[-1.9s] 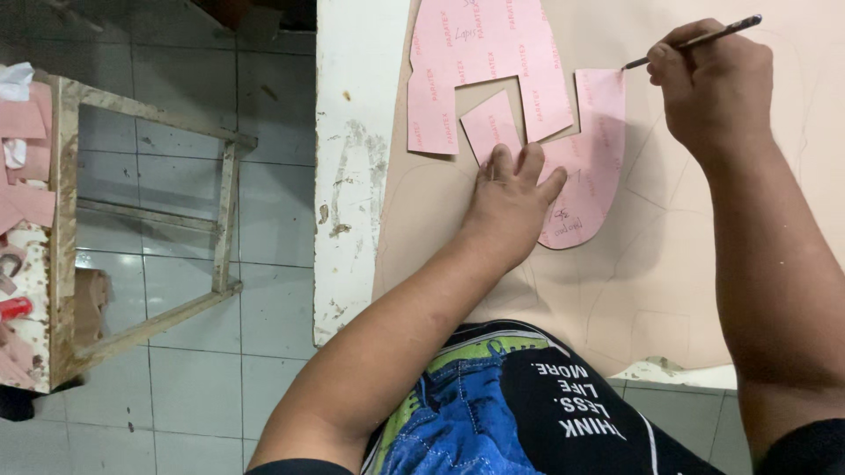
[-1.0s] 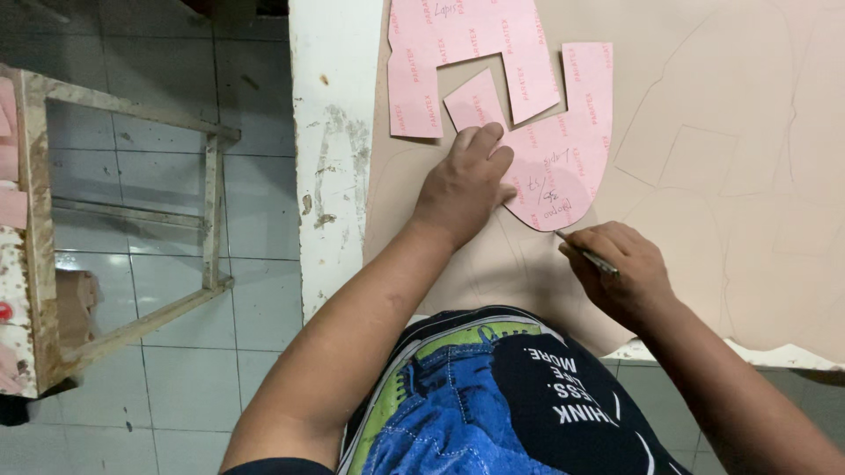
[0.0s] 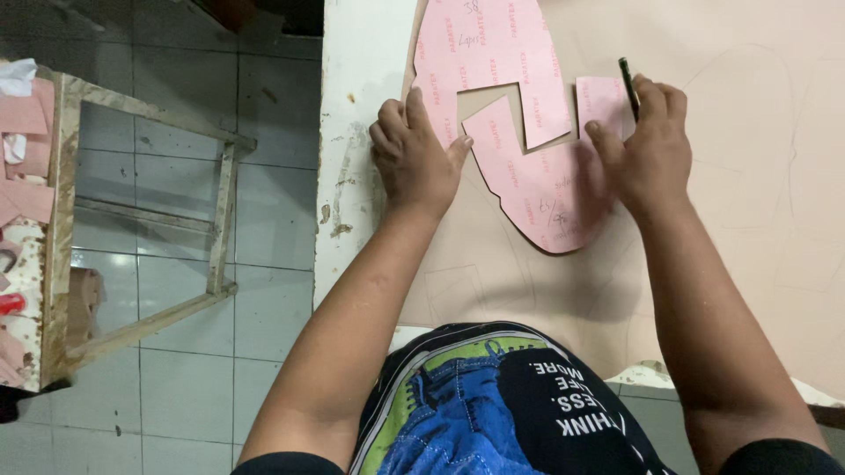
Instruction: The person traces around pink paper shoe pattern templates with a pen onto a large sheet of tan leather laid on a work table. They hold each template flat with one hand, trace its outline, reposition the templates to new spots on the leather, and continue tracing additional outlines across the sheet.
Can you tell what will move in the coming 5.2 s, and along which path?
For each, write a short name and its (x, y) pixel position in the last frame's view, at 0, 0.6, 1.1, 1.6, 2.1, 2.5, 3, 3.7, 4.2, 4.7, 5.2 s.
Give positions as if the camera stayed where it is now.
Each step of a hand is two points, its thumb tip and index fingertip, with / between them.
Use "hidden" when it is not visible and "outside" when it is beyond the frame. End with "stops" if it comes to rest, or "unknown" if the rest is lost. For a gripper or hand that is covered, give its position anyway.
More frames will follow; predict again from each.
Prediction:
dark green pencil: (630, 90) (605, 140) (744, 182) (722, 143) (614, 79) (588, 88) (588, 85) (591, 81) (590, 81) (584, 86) (581, 82)
pink shoe template with handwritten label: (549, 185) (539, 220) (578, 237) (607, 55) (502, 43) (484, 58) (485, 62) stops
pink shoe template with red print: (485, 53) (472, 55) (452, 47) outside outside stops
left hand: (464, 143)/(420, 92) (444, 149)/(398, 94) (434, 144)/(380, 97) outside (423, 113)/(411, 70) (418, 161)/(411, 117) (415, 163)/(414, 126) (419, 164)/(418, 131) (405, 161)/(418, 135) (416, 167)/(417, 136) (417, 168)/(419, 138)
right hand: (587, 131)/(629, 85) (576, 194)/(620, 142) (708, 199)/(701, 196) (664, 143)/(674, 126) (576, 103)/(584, 92) (560, 113)/(568, 99) stops

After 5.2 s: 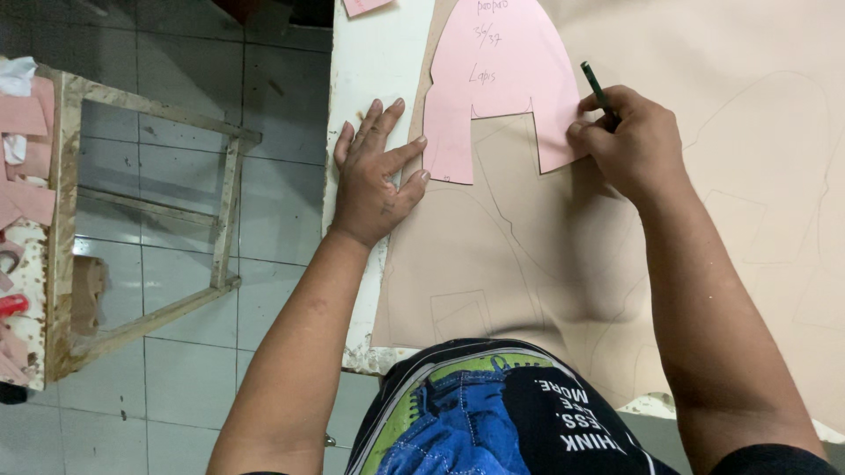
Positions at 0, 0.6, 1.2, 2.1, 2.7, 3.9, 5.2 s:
dark green pencil: (599, 95) (619, 144) (612, 144) (611, 147) (610, 145) (610, 143) (603, 150)
right hand: (576, 128)/(586, 112) (593, 156)/(600, 138) (589, 157)/(593, 138) stops

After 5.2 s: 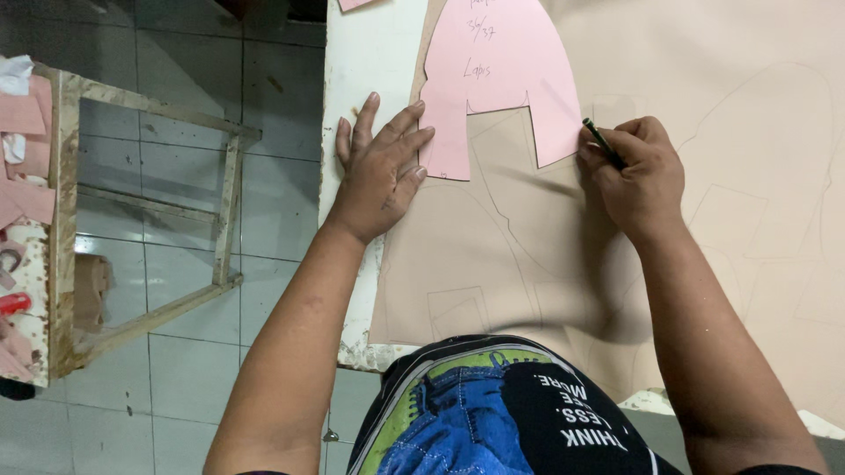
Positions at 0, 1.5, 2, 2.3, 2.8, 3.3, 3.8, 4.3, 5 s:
dark green pencil: (603, 144) (414, 124) (499, 119) (553, 116) (649, 110) (641, 156) (596, 170) (567, 98) (525, 179)
left hand: (421, 175)/(433, 139) (525, 153)/(510, 118) (544, 162)/(492, 111) (543, 162)/(488, 113) (542, 165)/(496, 107) (532, 160)/(495, 108) (464, 143)/(470, 114) (444, 143)/(460, 126) (446, 132)/(450, 125)
right hand: (585, 151)/(588, 136) (401, 136)/(424, 133) unknown

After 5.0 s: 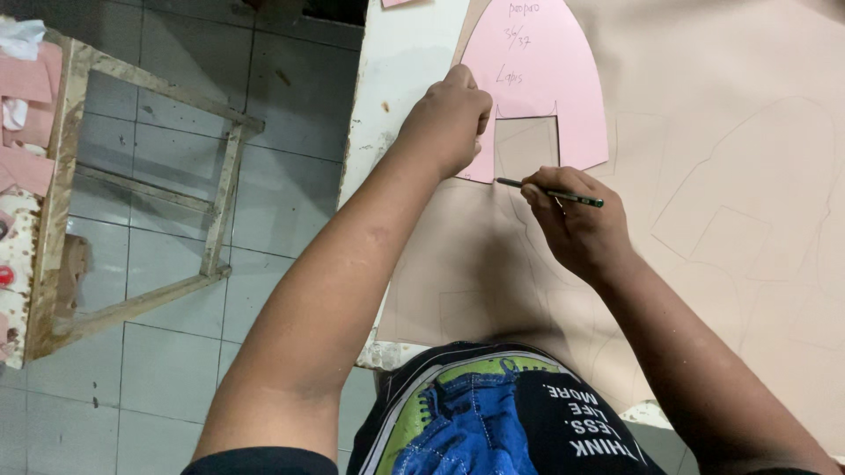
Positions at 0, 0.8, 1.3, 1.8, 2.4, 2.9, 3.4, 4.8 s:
dark green pencil: (549, 191) (492, 193) hidden hidden (562, 381) (618, 438) (638, 463) (703, 394)
pink shoe template with handwritten label: (529, 82) (529, 82) (529, 82) (529, 82) (527, 88) (513, 94) (482, 174) (462, 212)
left hand: (469, 140)/(474, 132) (466, 138)/(469, 128) (491, 166)/(471, 119) (494, 161)/(478, 107) (504, 165)/(489, 105) (473, 163)/(419, 100) (461, 215)/(439, 209) (425, 269)/(398, 243)
right hand: (526, 189)/(535, 185) (477, 194)/(481, 182) unknown

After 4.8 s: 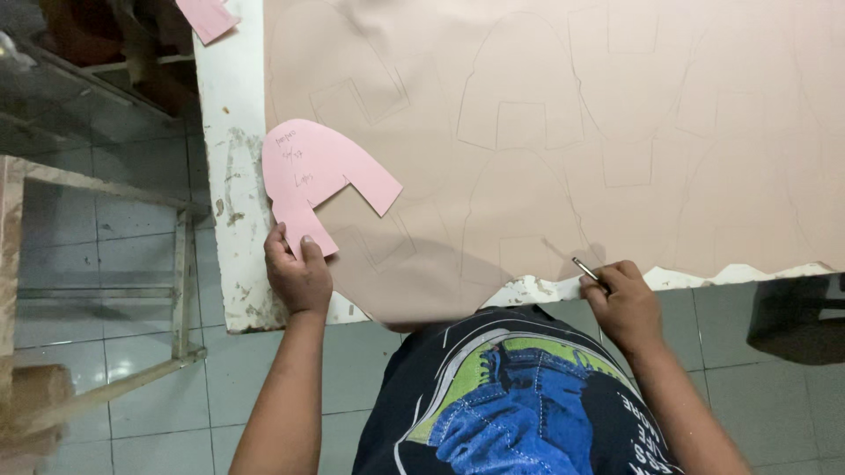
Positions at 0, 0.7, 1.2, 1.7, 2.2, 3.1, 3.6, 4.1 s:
dark green pencil: (591, 274) (609, 267) (595, 237) (590, 239) (783, 224) (758, 232) stops
pink shoe template with handwritten label: (314, 175) (319, 175) (316, 181) (314, 179) (337, 207) (362, 207) stops
left hand: (306, 234)/(278, 220) (310, 242)/(290, 227) (309, 247)/(294, 232) (305, 242)/(291, 230) (343, 272)/(320, 264) (361, 268)/(340, 248) (363, 266)/(343, 248) (365, 272)/(346, 257)
right hand: (582, 279)/(592, 275) (591, 263)/(602, 275) (571, 257)/(606, 211) (579, 258)/(602, 217) (747, 233)/(805, 202) (735, 238)/(786, 212) stops

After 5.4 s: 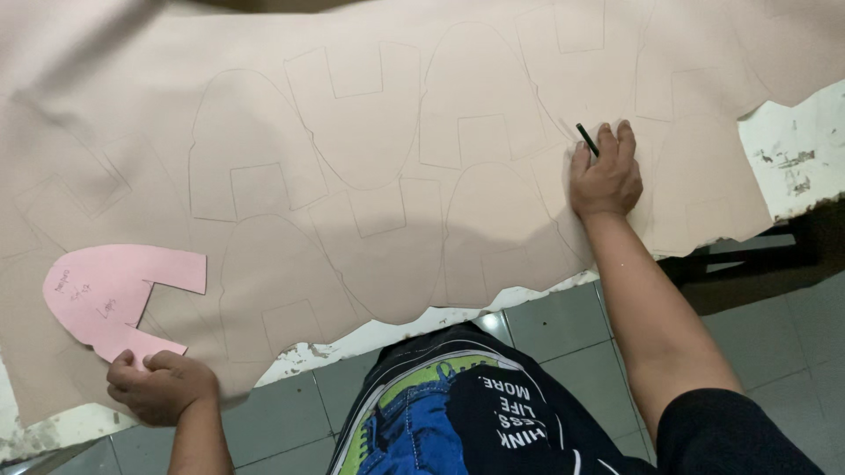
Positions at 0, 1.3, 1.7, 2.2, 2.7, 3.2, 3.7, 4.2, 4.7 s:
dark green pencil: (589, 141) (677, 145) (650, 141) (651, 135) (718, 127) (762, 129) (751, 144) (760, 49) outside
pink shoe template with handwritten label: (114, 297) (272, 262) (272, 262) (273, 263) (271, 262) (265, 267) (262, 268) stops
left hand: (143, 353)/(116, 351) (294, 316)/(282, 310) (296, 316)/(282, 311) (298, 317)/(283, 311) (299, 317)/(285, 311) (297, 321)/(277, 315) (292, 323)/(277, 322) (291, 325)/(273, 324) (291, 324)/(269, 328)
right hand: (580, 141)/(605, 118) (696, 111)/(636, 138) (607, 133)/(615, 125) (605, 128)/(613, 123) (668, 112)/(679, 105) (706, 119)/(716, 112) (700, 133)/(707, 129) (713, 34)/(720, 27) outside

